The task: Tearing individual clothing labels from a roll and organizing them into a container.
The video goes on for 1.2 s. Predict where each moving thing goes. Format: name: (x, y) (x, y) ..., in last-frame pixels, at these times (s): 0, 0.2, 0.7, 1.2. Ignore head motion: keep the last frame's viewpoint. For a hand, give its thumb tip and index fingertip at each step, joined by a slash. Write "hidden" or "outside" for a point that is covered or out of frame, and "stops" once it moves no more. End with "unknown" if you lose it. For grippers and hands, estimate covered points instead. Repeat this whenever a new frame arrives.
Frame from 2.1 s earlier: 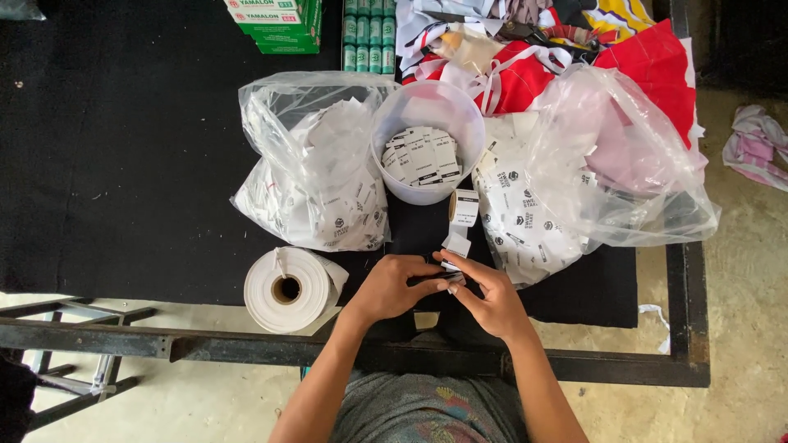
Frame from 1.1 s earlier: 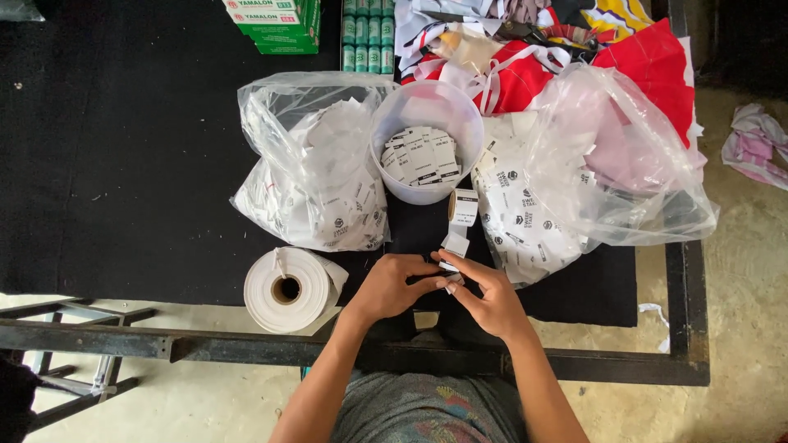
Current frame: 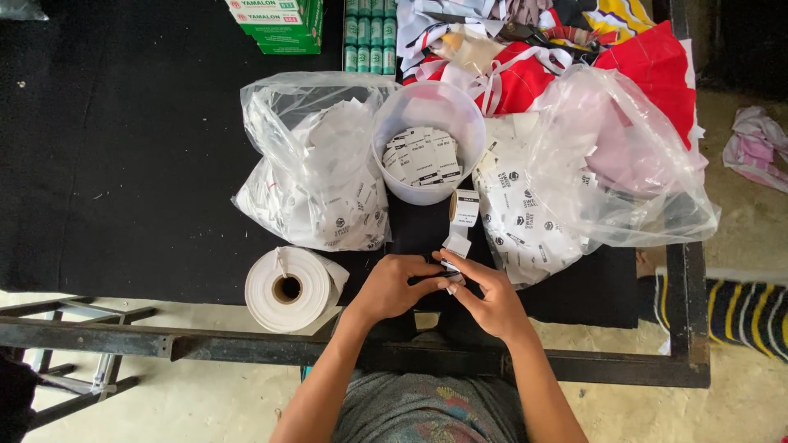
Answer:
black thread snips: (441, 274) (441, 275) (435, 270) (430, 250)
small white clothing label: hidden hidden (468, 261) (479, 245)
left hand: (445, 278)/(447, 266) (447, 278)/(447, 267) (441, 279)/(441, 263) (433, 261)/(423, 241)
right hand: (450, 286)/(442, 250) (450, 286)/(442, 250) (462, 276)/(458, 241) (476, 264)/(466, 253)

